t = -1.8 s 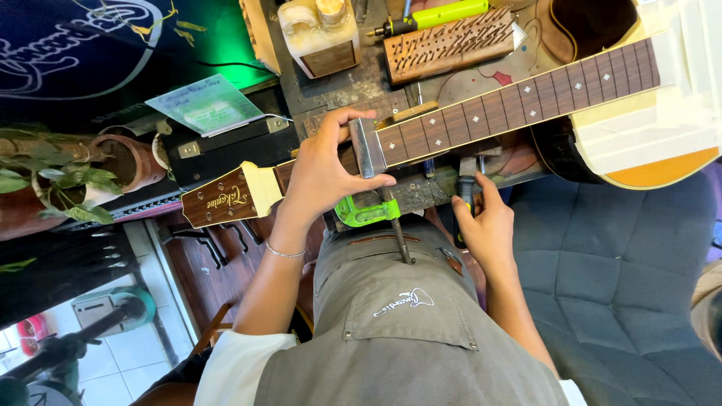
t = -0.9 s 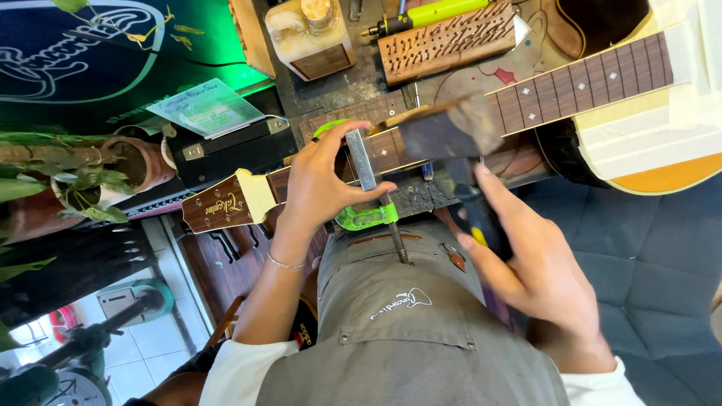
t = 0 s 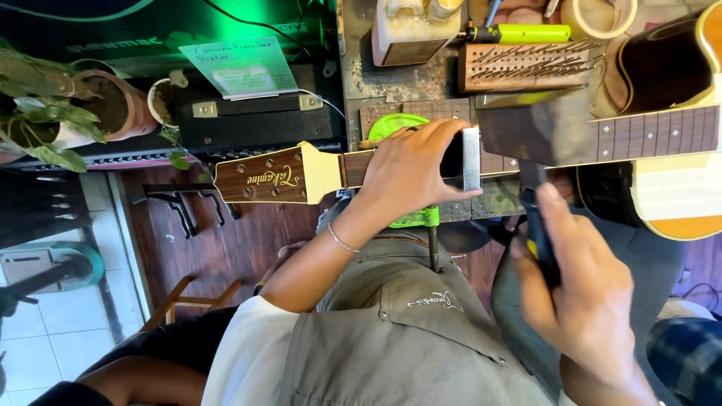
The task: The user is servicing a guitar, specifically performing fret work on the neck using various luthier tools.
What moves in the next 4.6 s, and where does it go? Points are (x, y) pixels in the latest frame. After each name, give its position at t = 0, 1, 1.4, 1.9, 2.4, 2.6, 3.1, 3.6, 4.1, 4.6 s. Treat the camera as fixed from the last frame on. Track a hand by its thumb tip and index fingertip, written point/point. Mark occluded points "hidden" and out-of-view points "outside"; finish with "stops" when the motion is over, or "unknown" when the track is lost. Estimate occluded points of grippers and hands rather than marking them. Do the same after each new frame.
rectangular steel block: (469, 159) (418, 127) (431, 129) (395, 111) (307, 106) (309, 109) (301, 106) stops
hammer with black and yellow handle: (535, 192) (523, 252) (506, 234) (499, 207) (482, 215) (488, 211) stops
left hand: (480, 196)/(464, 128) (442, 152)/(430, 113) (452, 162)/(429, 125) (418, 128)/(413, 102) (320, 126)/(322, 89) (320, 126)/(329, 97) (308, 123)/(320, 95) (309, 123)/(321, 97) (302, 115)/(321, 94) (307, 115)/(326, 93)
right hand: (525, 248)/(548, 192) (512, 293)/(537, 249) (495, 263)/(521, 228) (489, 217)/(517, 188) (474, 197)/(497, 191) (489, 181)/(498, 163) (453, 136)/(450, 116) (448, 134)/(449, 123) (452, 138)/(454, 130) (460, 140)/(459, 137)

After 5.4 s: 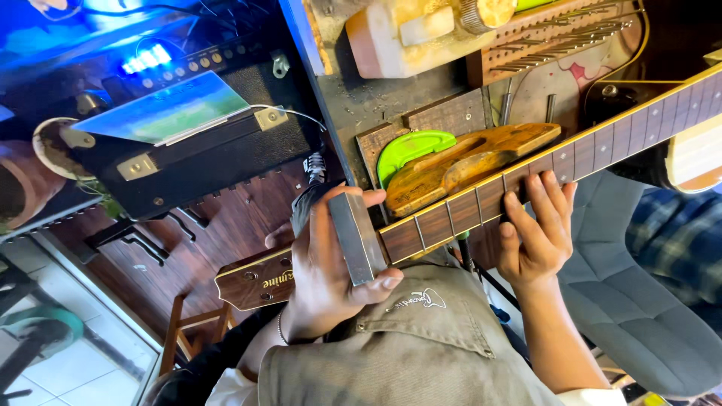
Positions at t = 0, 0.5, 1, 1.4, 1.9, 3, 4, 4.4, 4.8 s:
rectangular steel block: (357, 238) (364, 231) (368, 233) (499, 327) (557, 245) (572, 172) (578, 175) (576, 176) (572, 176)
left hand: (392, 276)/(369, 195) (416, 278)/(367, 197) (424, 282)/(377, 202) (559, 348)/(526, 291) (616, 312)/(615, 251) (529, 190)/(520, 183) (541, 185)/(534, 180) (536, 183)/(530, 176) (532, 178)/(523, 183)
right hand: (511, 224)/(510, 198) (508, 216)/(508, 190) (526, 224)/(523, 197) (565, 327)/(528, 264) (580, 260)/(558, 220) (575, 185)/(606, 156) (583, 195)/(597, 173) (585, 194)/(589, 179) (579, 192)/(583, 178)

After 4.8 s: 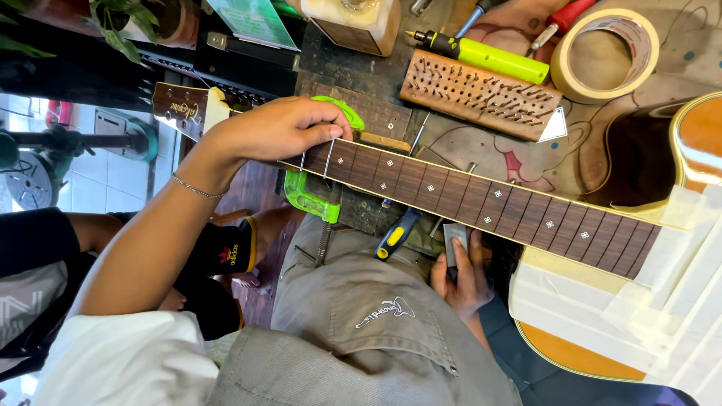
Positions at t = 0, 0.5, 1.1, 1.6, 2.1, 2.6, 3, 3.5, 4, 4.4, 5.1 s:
hammer with black and yellow handle: (405, 223) (405, 223) (405, 223) (412, 228) (393, 324) (327, 169) (318, 163) (309, 160) (316, 162) (339, 249) (341, 242)
left hand: (340, 131)/(343, 141) (336, 134)/(331, 142) (343, 134)/(339, 141) (326, 133)/(337, 139) (313, 152)/(318, 123) (285, 151)/(304, 144) (284, 148)/(300, 144) (283, 150)/(299, 144) (286, 151)/(305, 144) (285, 147)/(316, 135) (291, 148)/(311, 119)
right hand: (442, 254)/(450, 240) (441, 244)/(465, 231) (402, 243)/(424, 222) (382, 248)/(406, 214) (353, 371)/(390, 326) (295, 189)/(338, 140) (286, 185)/(317, 120) (276, 180)/(313, 113) (281, 186)/(319, 124) (312, 278)/(337, 253) (309, 271)/(342, 247)

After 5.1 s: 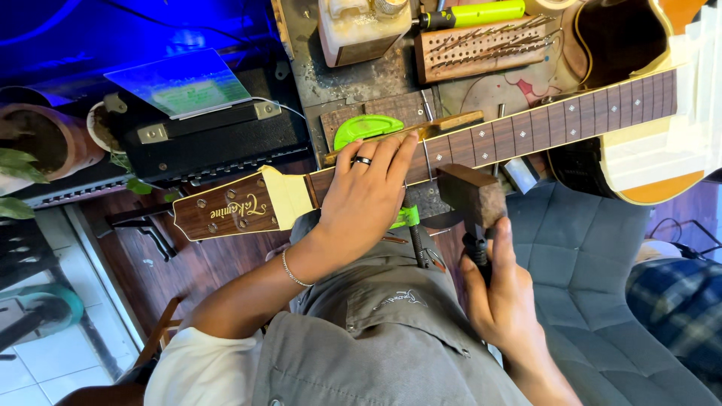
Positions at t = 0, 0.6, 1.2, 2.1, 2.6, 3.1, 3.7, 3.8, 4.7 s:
hammer with black and yellow handle: (475, 228) (471, 202) (489, 236) (507, 189) (512, 182) (500, 197) stops
left hand: (396, 176)/(413, 138) (397, 178)/(406, 138) (425, 150)/(412, 151) (435, 151)/(421, 149) (487, 41)/(472, 33) (507, 25)/(496, 34) (456, 215)/(451, 204) (460, 221)/(454, 208) (454, 230)/(450, 217)
right hand: (470, 269)/(507, 224) (467, 245)/(497, 179) (489, 261)/(513, 201) (498, 195)/(536, 156) (504, 195)/(515, 160) (547, 203)/(551, 169) (482, 250)/(482, 233) (479, 251)/(483, 213) (454, 253)/(459, 204)

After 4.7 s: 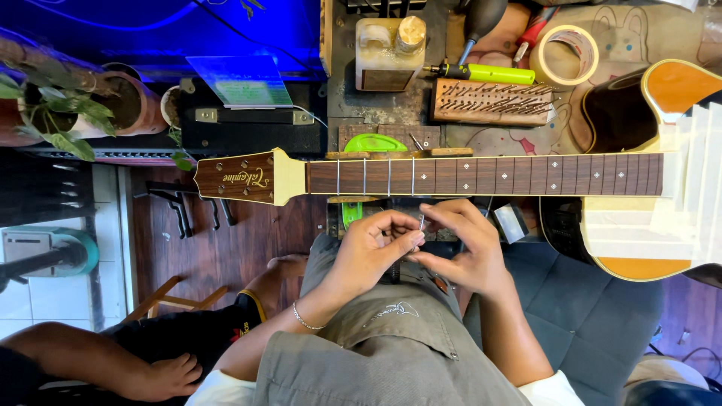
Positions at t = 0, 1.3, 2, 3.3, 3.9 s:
short piece of fret wire: (421, 229) (433, 175) (434, 174) (433, 173) (438, 177)
left hand: (419, 235)/(420, 224) (422, 195)/(432, 175) (421, 193)/(432, 174) (419, 193)/(434, 173) (439, 173)/(438, 168)
right hand: (412, 253)/(424, 207) (435, 203)/(439, 154) (437, 199)/(439, 153) (442, 200)/(450, 147) (437, 197)/(446, 157)

